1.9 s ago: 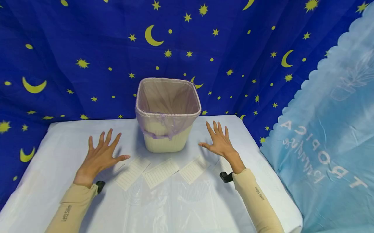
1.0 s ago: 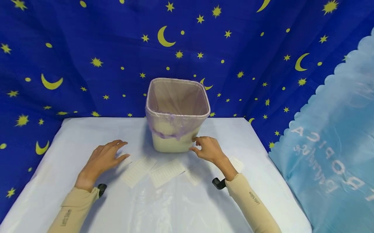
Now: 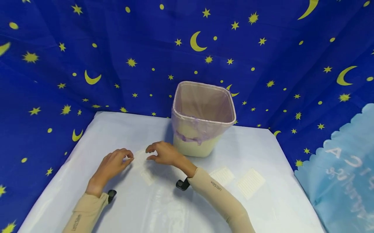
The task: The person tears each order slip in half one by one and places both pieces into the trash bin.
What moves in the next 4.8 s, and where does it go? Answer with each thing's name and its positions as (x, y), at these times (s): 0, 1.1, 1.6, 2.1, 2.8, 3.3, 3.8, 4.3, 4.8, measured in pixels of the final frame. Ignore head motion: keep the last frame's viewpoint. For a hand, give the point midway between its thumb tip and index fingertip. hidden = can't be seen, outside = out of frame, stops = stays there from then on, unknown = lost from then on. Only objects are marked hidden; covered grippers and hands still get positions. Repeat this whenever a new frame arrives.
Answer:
white paper order slip: (137, 160) (130, 163) (131, 160) (146, 161) (180, 166) (194, 165) (194, 166) (192, 167) (192, 169)
left hand: (132, 160) (127, 166) (128, 161) (144, 156) (177, 162) (192, 162) (190, 161) stops
right hand: (146, 156) (134, 161) (131, 159) (148, 154) (181, 159) (197, 160) stops

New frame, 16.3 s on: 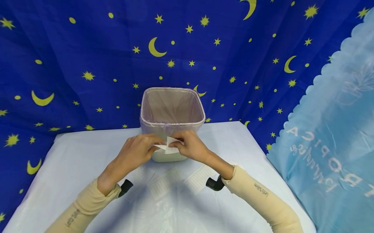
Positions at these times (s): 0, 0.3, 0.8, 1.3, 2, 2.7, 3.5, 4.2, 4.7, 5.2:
white paper order slip: (168, 146) (167, 136) (170, 116) (173, 104) (173, 112) (172, 118) hidden hidden hidden hidden
left hand: (159, 147) (160, 136) (162, 112) (164, 102) (162, 108) (164, 112) (160, 114) (138, 133) (132, 149) (126, 168)
right hand: (168, 145) (170, 132) (172, 112) (179, 99) (179, 103) (178, 111) (167, 113) (144, 144) (136, 159) (128, 174)

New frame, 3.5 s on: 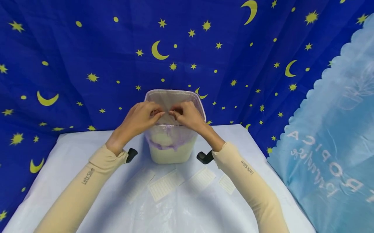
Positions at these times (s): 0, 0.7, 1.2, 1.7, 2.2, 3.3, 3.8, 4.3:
white paper order slip: (140, 185) (140, 185) (140, 185) (140, 185) (140, 185) (128, 185) (127, 182) (131, 174)
left hand: (162, 115) (140, 134) (134, 149) (127, 168) (129, 176) (133, 184) (131, 181) (136, 173)
right hand: (169, 114) (146, 145) (137, 159) (130, 174) (132, 177) (137, 179) (136, 176) (141, 172)

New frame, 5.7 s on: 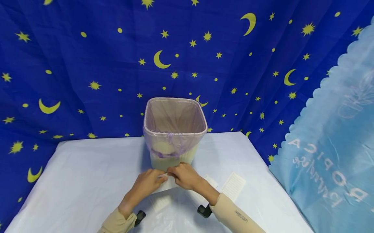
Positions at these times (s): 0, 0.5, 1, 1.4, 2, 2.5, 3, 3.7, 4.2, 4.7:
white paper order slip: (165, 183) (170, 181) (173, 183) (173, 184) (174, 182) (171, 188) (171, 188) (171, 182) (167, 185) (167, 184)
left hand: (166, 178) (167, 179) (169, 179) (168, 178) (167, 178) (169, 187) (165, 186) (164, 183) (166, 186) (166, 188)
right hand: (168, 175) (172, 175) (176, 175) (176, 175) (176, 175) (172, 181) (172, 184) (170, 180) (168, 182) (171, 183)

